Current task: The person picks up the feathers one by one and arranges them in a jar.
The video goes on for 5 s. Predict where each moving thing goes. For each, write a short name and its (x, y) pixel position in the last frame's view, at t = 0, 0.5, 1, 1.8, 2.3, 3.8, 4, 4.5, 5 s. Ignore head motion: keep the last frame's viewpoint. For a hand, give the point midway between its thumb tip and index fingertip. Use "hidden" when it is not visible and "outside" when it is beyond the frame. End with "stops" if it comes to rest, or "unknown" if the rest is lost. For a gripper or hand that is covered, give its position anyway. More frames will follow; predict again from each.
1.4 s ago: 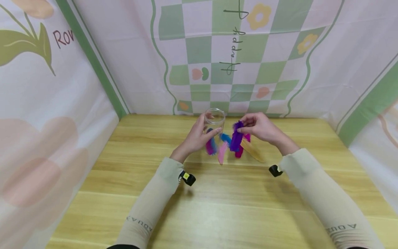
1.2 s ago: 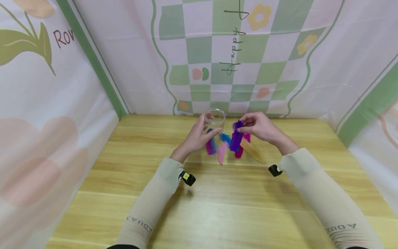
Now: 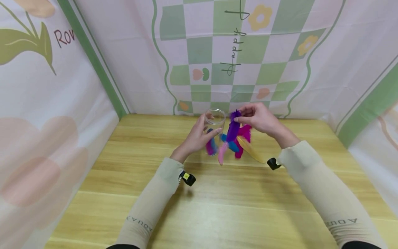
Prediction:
purple feather: (234, 127) (234, 123) (234, 121) (234, 119) (234, 116) (232, 103) (232, 102) (228, 102) (225, 105)
right hand: (244, 119) (244, 115) (244, 113) (244, 111) (244, 108) (243, 94) (242, 93) (239, 93) (236, 96)

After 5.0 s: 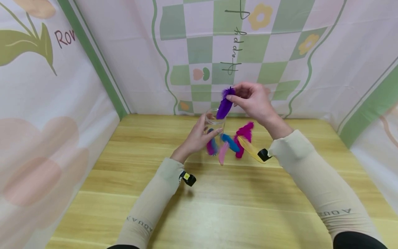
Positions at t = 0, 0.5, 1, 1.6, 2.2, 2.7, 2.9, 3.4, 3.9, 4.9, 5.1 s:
purple feather: (225, 104) (223, 109) (221, 113) (220, 114) (219, 120) (213, 142) stops
right hand: (236, 96) (233, 100) (231, 104) (230, 106) (230, 107) (229, 107) (230, 107) (233, 108) (236, 112) (238, 129) (238, 131)

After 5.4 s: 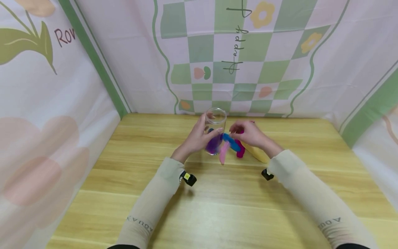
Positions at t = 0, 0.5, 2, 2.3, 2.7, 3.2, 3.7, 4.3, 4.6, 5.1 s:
right hand: (238, 134) (238, 139) (237, 143) (237, 143) (237, 143) (234, 144) (233, 145) (233, 145) stops

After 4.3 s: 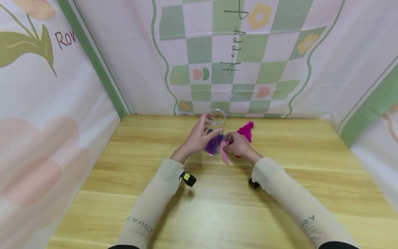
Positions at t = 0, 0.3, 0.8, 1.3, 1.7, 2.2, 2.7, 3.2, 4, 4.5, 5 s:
light pink feather: (225, 153) (225, 152) (225, 152) (227, 151) (230, 149) (230, 147) (231, 143) (235, 137) (238, 133) (240, 130) (240, 128)
right hand: (232, 145) (233, 144) (235, 142) (236, 140) (240, 138) (241, 135) (242, 132) (247, 126) (250, 121) (251, 118) (252, 115)

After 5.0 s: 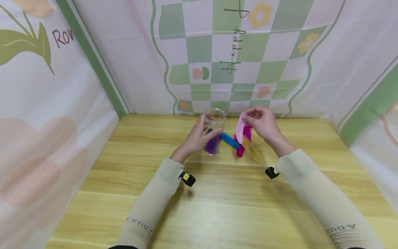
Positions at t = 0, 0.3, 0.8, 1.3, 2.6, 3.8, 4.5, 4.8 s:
light pink feather: (240, 128) (240, 126) (240, 122) (237, 120) (232, 112) (225, 106) (222, 114) (222, 115)
right hand: (252, 115) (252, 114) (254, 109) (252, 107) (249, 99) (242, 94) (237, 103) (236, 104)

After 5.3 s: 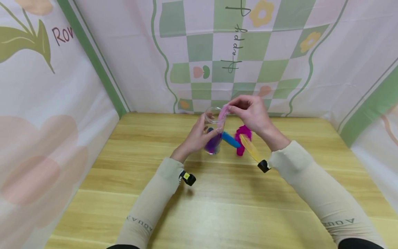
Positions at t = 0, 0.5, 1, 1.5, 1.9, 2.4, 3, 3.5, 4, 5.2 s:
light pink feather: (222, 118) (218, 117) (216, 120) (214, 122) (214, 122) (209, 147) stops
right hand: (235, 107) (230, 106) (226, 108) (225, 110) (223, 111) (223, 113) (228, 112) (231, 112) (236, 113) (245, 116)

